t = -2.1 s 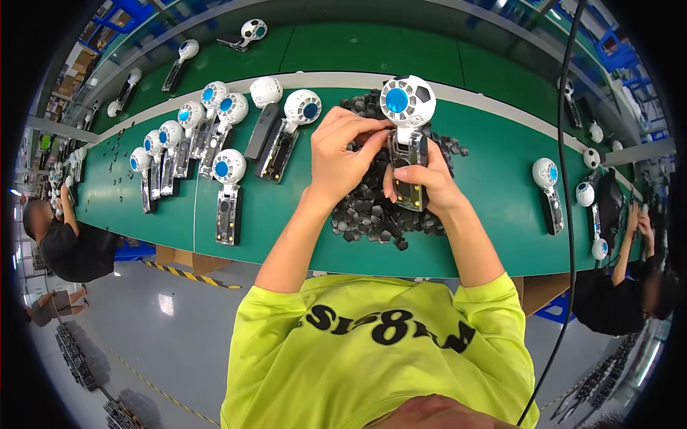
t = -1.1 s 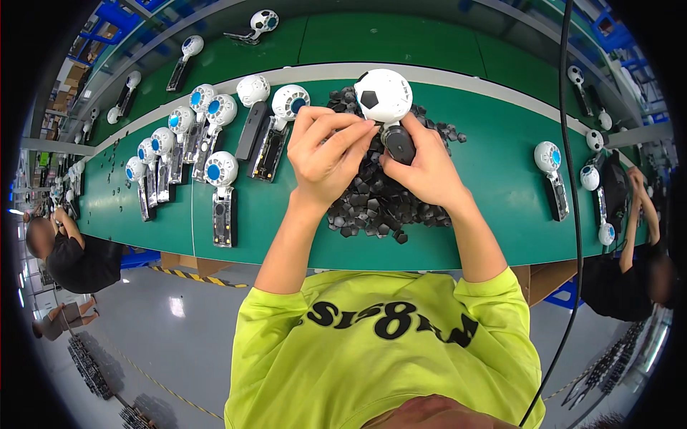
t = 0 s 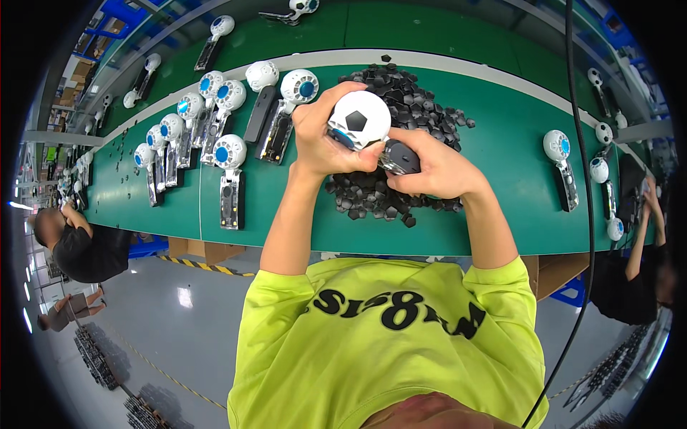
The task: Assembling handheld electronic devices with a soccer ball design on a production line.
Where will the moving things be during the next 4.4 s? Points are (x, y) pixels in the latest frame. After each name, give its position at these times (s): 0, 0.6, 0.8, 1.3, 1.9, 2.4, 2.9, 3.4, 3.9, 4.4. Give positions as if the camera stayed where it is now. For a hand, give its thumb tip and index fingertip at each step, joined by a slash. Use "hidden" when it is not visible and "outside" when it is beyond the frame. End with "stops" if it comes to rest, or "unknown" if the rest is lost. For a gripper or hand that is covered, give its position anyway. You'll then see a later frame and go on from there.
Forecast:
soccer ball handheld device with black handle: (370, 131) (492, 42) (482, 37) (482, 37) (504, 42) (401, 39) (369, 37) (380, 58) (352, 71) (355, 78)
left hand: (385, 145)/(364, 87) (384, 131)/(383, 118) (381, 131)/(379, 126) (399, 137)/(394, 136) (387, 124)/(385, 121) (385, 114)/(380, 109) (376, 109)/(371, 108) (366, 97)/(358, 88) (348, 94)/(341, 92) (351, 91)/(347, 93)
right hand: (398, 184)/(379, 161) (473, 38)/(475, 39) (490, 75)/(489, 60) (490, 90)/(499, 64) (489, 40)/(519, 46) (422, 41)/(455, 33) (371, 61)/(392, 43) (409, 90)/(401, 61) (395, 118)/(384, 56) (401, 120)/(387, 66)

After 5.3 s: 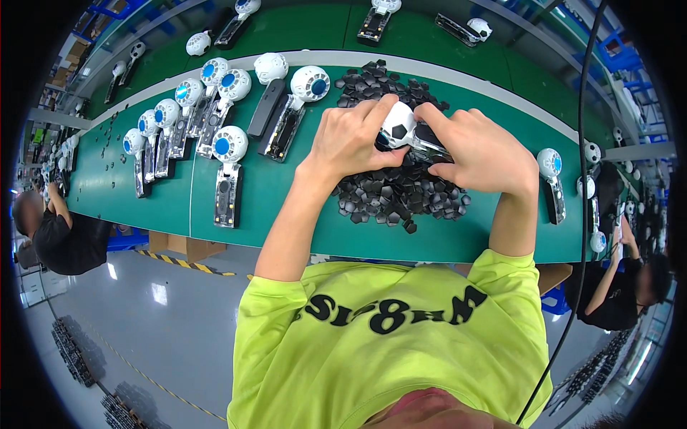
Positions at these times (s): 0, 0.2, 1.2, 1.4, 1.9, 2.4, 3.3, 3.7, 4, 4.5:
soccer ball handheld device with black handle: (410, 133) (413, 141) (422, 107) (412, 99) (407, 136) (397, 132) (383, 130) (386, 129) (385, 130) (379, 138)
left hand: (394, 143)/(394, 99) (398, 152)/(399, 101) (397, 119)/(391, 120) (391, 116)/(379, 101) (400, 163)/(385, 78) (400, 165)/(402, 91) (401, 159)/(386, 93) (400, 156)/(377, 94) (405, 150)/(386, 89) (398, 150)/(373, 94)
right hand: (450, 164)/(433, 126) (454, 172)/(433, 136) (446, 169)/(437, 112) (434, 164)/(431, 106) (448, 192)/(421, 123) (400, 180)/(398, 96) (390, 165)/(387, 98) (388, 173)/(379, 95) (378, 178)/(370, 97) (371, 185)/(361, 99)

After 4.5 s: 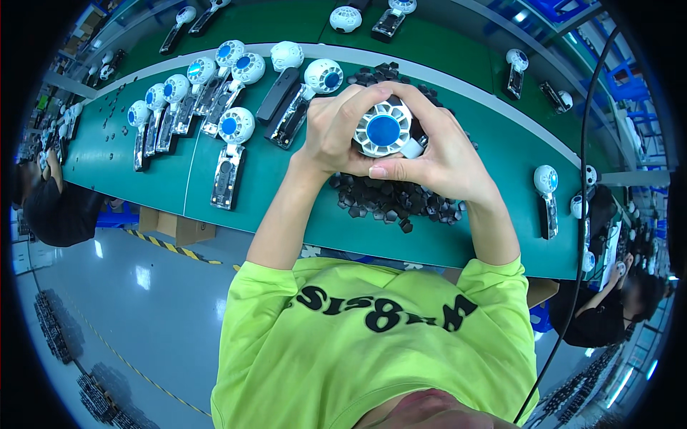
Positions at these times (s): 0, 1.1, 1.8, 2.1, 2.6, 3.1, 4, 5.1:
soccer ball handheld device with black handle: (391, 131) (505, 55) (529, 68) stops
soccer ball handheld device with black handle: (394, 17) (394, 17) (451, 17) (488, 43) (564, 85) (485, 68) (440, 77) (489, 78)
left hand: (405, 147)/(389, 89) (381, 93)/(377, 66) (376, 103)/(378, 99) (382, 107)/(382, 103) (450, 100)/(444, 99) (421, 105)/(404, 90) (408, 105)/(431, 58) (429, 125)/(437, 115)
right hand: (376, 178)/(376, 93) (494, 63)/(510, 61) (438, 42)/(437, 37) (455, 72)/(464, 28) (474, 77)/(508, 34) (424, 84)/(443, 37) (402, 123)/(423, 56) (417, 124)/(461, 44)

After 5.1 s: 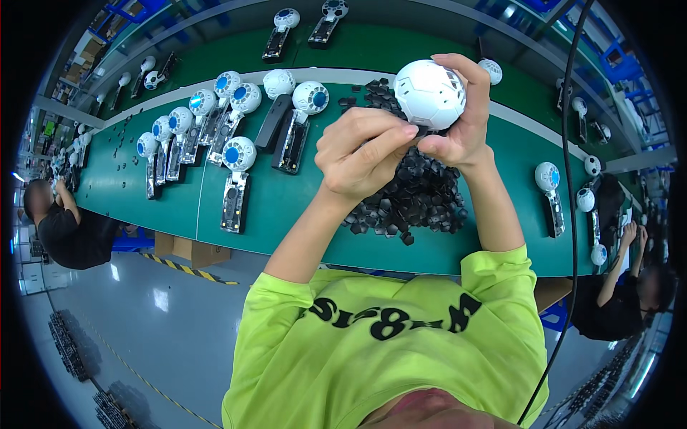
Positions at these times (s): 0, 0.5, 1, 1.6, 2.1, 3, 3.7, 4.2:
soccer ball handheld device with black handle: (429, 97) (434, 101) (409, 110) (396, 108) (409, 119) (449, 110) (413, 113) (411, 110)
left hand: (414, 140)/(418, 130) (421, 134)/(412, 129) (407, 136)/(398, 76) (377, 121)/(368, 73) (410, 162)/(383, 70) (365, 128)/(365, 125) (398, 115)/(395, 115) (395, 110)/(398, 112)
right hand: (401, 141)/(434, 55) (410, 139)/(442, 65) (402, 152)/(414, 76) (375, 133)/(385, 72) (382, 149)/(390, 83) (453, 50)/(426, 51) (420, 62)/(398, 67) (417, 63)/(403, 65)

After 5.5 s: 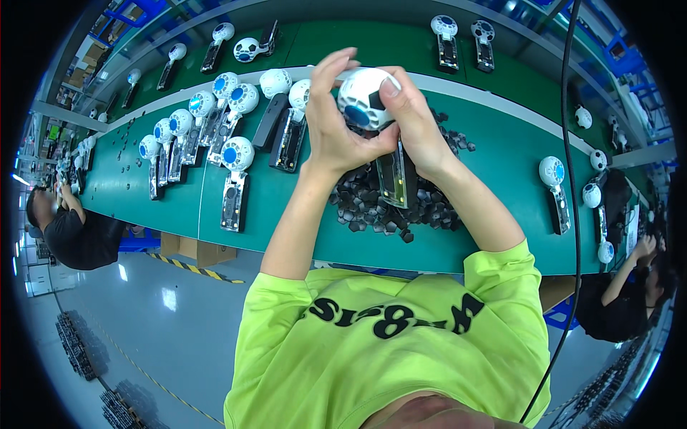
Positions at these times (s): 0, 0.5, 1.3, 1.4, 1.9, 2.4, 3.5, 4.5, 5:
soccer ball handheld device with black handle: (378, 123) (372, 127) (356, 120) (353, 121) (361, 123) (466, 144) (469, 131) stops
soccer ball handheld device with black handle: (445, 41) (445, 41) (445, 41) (445, 41) (494, 101) hidden (510, 147) stops
left hand: (394, 88)/(349, 62) (391, 113)/(352, 67) (373, 107)/(325, 64) (373, 107)/(326, 65) (376, 102)/(335, 66) (452, 108)/(435, 90) (389, 155)/(390, 151) (442, 142)/(431, 126) (455, 154)/(448, 114)
right hand: (381, 83)/(371, 76) (356, 141)/(344, 85) (493, 75)/(510, 69) (487, 72)/(508, 65) (526, 126)/(532, 117) (481, 194)/(497, 104) (434, 166)/(438, 119) (440, 150)/(435, 119) (446, 140)/(446, 126)

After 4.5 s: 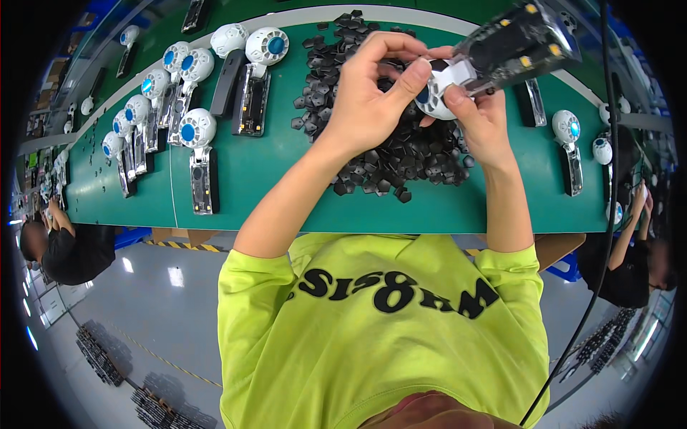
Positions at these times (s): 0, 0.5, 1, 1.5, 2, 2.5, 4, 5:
soccer ball handheld device with black handle: (480, 66) (474, 64) (494, 57) (479, 52) (467, 60) (482, 66) (466, 49) (460, 54)
left hand: (439, 83)/(423, 64) (458, 98)/(445, 49) (390, 100)/(403, 96) (411, 93)/(412, 85) (415, 103)/(407, 100) (426, 99)/(417, 85) (403, 113)/(409, 103) (426, 86)/(422, 82)
right hand: (437, 93)/(427, 55) (444, 81)/(442, 63) (474, 58)/(478, 40) (439, 94)/(443, 40) (402, 126)/(409, 62) (407, 125)/(416, 71) (435, 87)/(448, 39) (420, 96)/(444, 42)

